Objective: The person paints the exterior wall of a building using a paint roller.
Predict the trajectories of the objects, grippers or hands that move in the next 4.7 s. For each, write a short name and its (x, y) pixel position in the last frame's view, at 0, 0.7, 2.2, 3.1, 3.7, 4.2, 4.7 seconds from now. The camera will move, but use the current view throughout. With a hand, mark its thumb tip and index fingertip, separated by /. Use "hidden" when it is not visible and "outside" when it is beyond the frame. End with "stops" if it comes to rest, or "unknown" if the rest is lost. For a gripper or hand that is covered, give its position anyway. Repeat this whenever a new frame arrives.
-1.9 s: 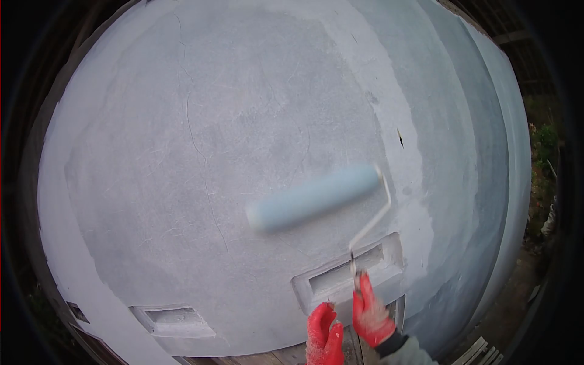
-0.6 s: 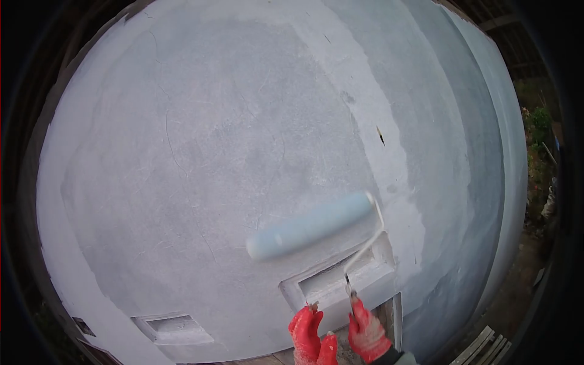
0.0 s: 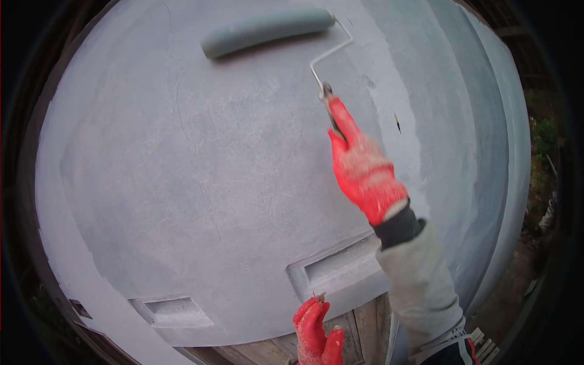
paint roller with light blue sleeve: (268, 29) (324, 201) (233, 28) (239, 47) (239, 48) (268, 39) outside
left hand: (335, 330)/(312, 304) (354, 344)/(341, 319) (350, 327)/(333, 300) (323, 200)/(305, 181) (320, 177)/(314, 153) (299, 128)/(281, 117) (275, 53)/(256, 43)
right hand: (336, 136)/(335, 102) (361, 302)/(366, 279) (313, 137)/(310, 97) (322, 166)/(317, 135) (328, 163)/(311, 145) (367, 192)/(350, 179) (411, 220)/(395, 211)

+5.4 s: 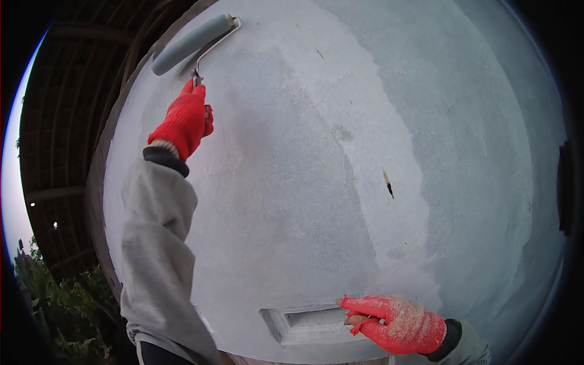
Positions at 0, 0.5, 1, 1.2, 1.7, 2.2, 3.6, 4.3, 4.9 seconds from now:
paint roller with light blue sleeve: (193, 42) (209, 57) (208, 62) (207, 60) (207, 57) (191, 59) (172, 91) (157, 97) (183, 57)
left hand: (203, 88)/(200, 83) (217, 121)/(209, 111) (215, 129)/(206, 120) (218, 116)/(212, 109) (226, 118)/(218, 111) (213, 116)/(205, 108) (176, 158)/(174, 150) (174, 143)/(175, 136) (198, 115)/(197, 109)
right hand: (362, 324)/(343, 304) (361, 331)/(343, 315) (362, 328)/(344, 313) (353, 334)/(333, 319) (366, 336)/(346, 321) (356, 335)/(345, 321) (348, 357)/(337, 346) outside/(344, 359) (355, 361)/(346, 353)

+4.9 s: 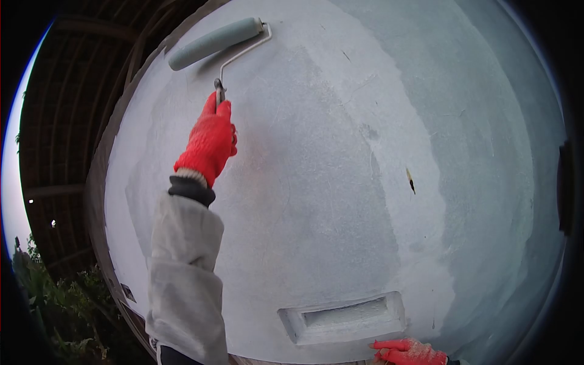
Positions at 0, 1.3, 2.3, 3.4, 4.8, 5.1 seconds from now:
paint roller with light blue sleeve: (214, 41) (197, 74) (255, 10) (233, 13) (210, 30) (196, 38)
left hand: (228, 102)/(223, 97) (267, 129)/(270, 129) (254, 283)/(239, 253) (259, 300)/(245, 273) (254, 317)/(237, 287) (257, 301)/(248, 273)
right hand: (383, 354)/(373, 347) (271, 140)/(276, 111) (278, 28)/(272, 25) (260, 34)/(256, 28) (264, 36)/(259, 28) (215, 43)/(223, 42)

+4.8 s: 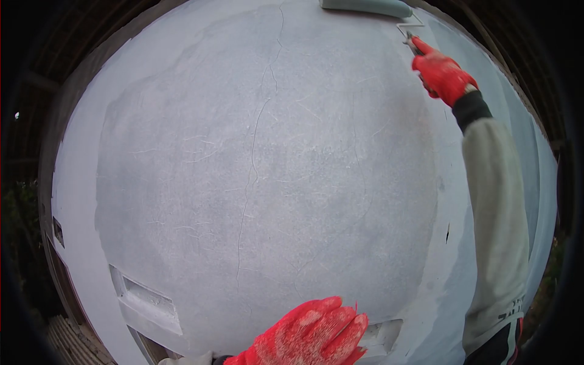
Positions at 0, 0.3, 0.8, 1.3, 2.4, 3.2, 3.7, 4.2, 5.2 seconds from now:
paint roller with light blue sleeve: (367, 5) (363, 2) (340, 12) (313, 259) (230, 205) (236, 241) (368, 70) (442, 33) (427, 39)
left hand: (347, 346)/(363, 315) (365, 328)/(380, 297) (355, 262)/(354, 231) outside/(312, 351) (230, 312)/(228, 311) (254, 343)/(249, 342) (370, 280)/(365, 267) (368, 335)/(366, 314) (369, 354)/(373, 335)
right hand: (413, 57)/(405, 43) (380, 24)/(378, 28) (378, 94)/(370, 83) (320, 364)/(326, 339) outside (218, 356)/(234, 326) (371, 275)/(401, 238) (451, 76)/(447, 63) (478, 100)/(472, 82)

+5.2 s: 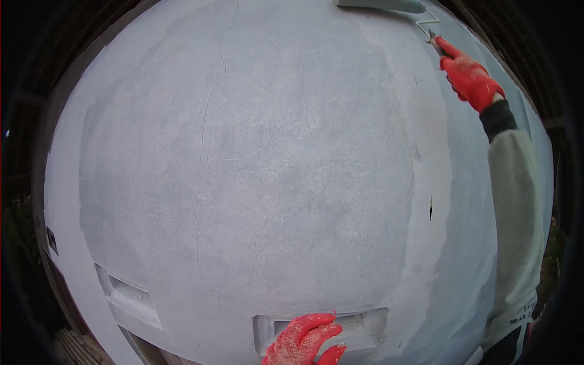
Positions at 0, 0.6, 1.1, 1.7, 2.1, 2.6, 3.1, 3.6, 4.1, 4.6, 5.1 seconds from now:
paint roller with light blue sleeve: (381, 5) (379, 1) outside outside outside outside outside outside (419, 8) (421, 14) (429, 10)
left hand: (334, 347)/(336, 327) (349, 364)/(353, 342) (351, 350)/(352, 330) (319, 322)/(317, 301) (303, 327)/(299, 305) (345, 349)/(347, 329) (343, 348)/(345, 329) (311, 338)/(310, 321) (366, 337)/(367, 321) (380, 352)/(383, 337) outside/(358, 360)
right hand: (446, 61)/(439, 44) (446, 67)/(438, 47) (409, 26)/(402, 15) (404, 17)/(396, 7) (428, 46)/(420, 33) (435, 31)/(429, 19) outside (405, 10)/(402, 11) (447, 47)/(440, 36) (463, 74)/(456, 62) (453, 49)/(450, 48)

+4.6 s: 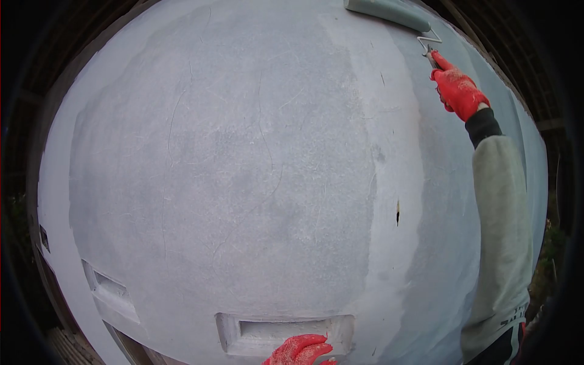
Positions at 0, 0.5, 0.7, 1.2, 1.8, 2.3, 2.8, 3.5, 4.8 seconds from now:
paint roller with light blue sleeve: (388, 11) (398, 7) (398, 11) (400, 15) (407, 13) (407, 16) outside outside (394, 5)
left hand: (328, 362)/(329, 346) outside outside outside (342, 363)/(343, 349) unknown
right hand: (435, 70)/(429, 59) (424, 45)/(422, 45) (441, 66)/(436, 58) (448, 71)/(443, 63) (444, 61)/(439, 58) (448, 70)/(445, 67) (425, 29)/(421, 24) (434, 37)/(430, 32) (426, 44)/(425, 51)

